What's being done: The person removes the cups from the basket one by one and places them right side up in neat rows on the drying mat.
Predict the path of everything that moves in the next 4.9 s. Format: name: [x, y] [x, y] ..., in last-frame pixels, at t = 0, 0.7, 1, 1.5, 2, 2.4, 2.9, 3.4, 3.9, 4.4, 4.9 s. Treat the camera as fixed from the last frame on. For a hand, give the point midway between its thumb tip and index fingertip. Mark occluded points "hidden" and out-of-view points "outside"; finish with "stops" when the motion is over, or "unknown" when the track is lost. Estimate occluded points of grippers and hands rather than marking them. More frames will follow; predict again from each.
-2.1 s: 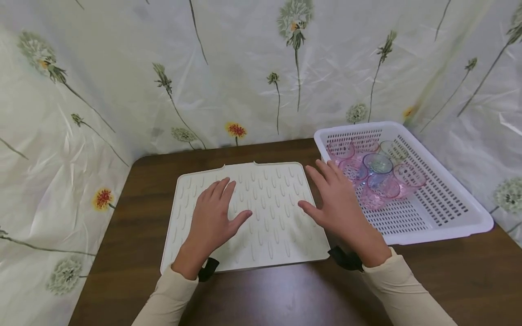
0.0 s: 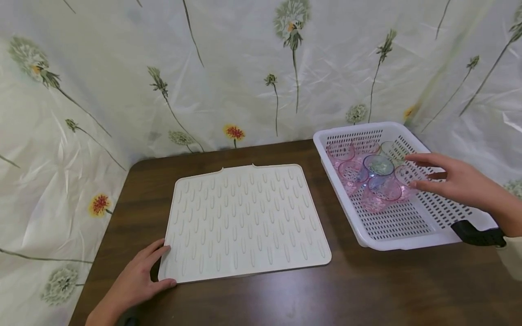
pink glass cup: [406, 180] [406, 180] [406, 180] [407, 179] [406, 179] [417, 173] [428, 160] [426, 146] [403, 135] [344, 135] [315, 140]
right hand: [410, 171] [412, 172] [411, 173] [404, 178] [405, 178] [420, 168] [433, 151] [427, 136] [401, 126] [348, 127] [320, 134]

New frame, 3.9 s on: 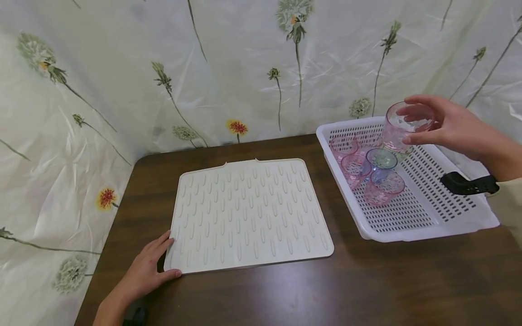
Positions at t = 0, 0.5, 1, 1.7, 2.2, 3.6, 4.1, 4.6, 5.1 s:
pink glass cup: [405, 127] [348, 126] [320, 131] [284, 145] [254, 151] [217, 172] [209, 172] [191, 176] [191, 178]
right hand: [404, 119] [351, 121] [322, 128] [292, 142] [262, 149] [228, 167] [220, 168] [204, 172] [204, 174]

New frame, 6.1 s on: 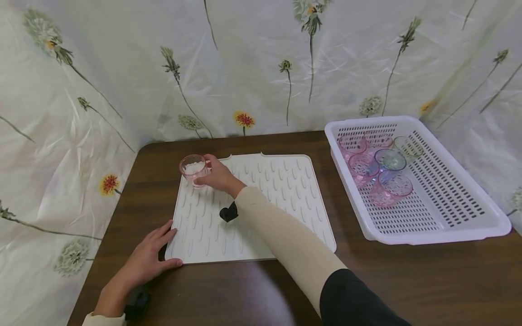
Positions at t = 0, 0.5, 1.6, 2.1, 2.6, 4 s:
right hand: [212, 167] [233, 145] [342, 133] [418, 137] [426, 146] [399, 185]

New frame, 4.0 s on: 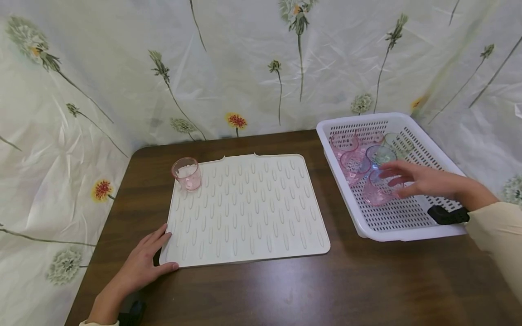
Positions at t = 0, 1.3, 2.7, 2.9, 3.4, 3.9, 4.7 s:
pink glass cup: [383, 187] [385, 190] [389, 143] [366, 144] [325, 145] [292, 155] [252, 156]
right hand: [390, 181] [385, 187] [389, 142] [369, 143] [329, 144] [298, 155] [259, 154]

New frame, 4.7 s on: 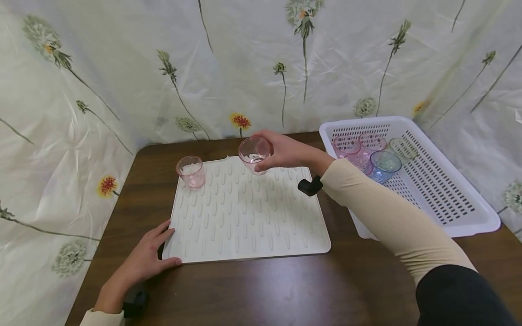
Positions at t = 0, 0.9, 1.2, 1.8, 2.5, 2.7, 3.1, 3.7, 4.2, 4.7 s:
pink glass cup: [256, 155] [242, 156] [238, 161] [234, 163] [230, 168] stops
right hand: [263, 154] [249, 155] [246, 159] [243, 160] [240, 164] [238, 164] [238, 166] [263, 159] [341, 154] [402, 164]

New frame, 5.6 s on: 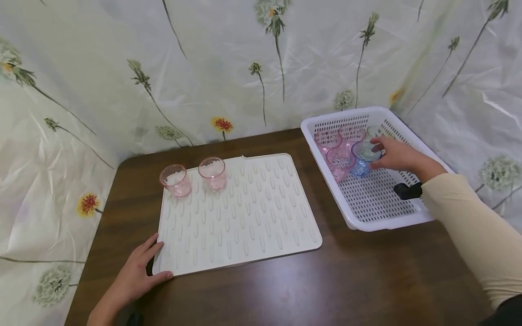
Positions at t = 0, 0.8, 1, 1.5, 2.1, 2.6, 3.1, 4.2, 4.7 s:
blue glass cup: [365, 158] [364, 157] [364, 157] [366, 159] [384, 133] [353, 113] [332, 115] [281, 134] [260, 150]
right hand: [375, 156] [367, 155] [368, 156] [369, 158] [387, 131] [357, 109] [335, 112] [288, 131] [270, 146]

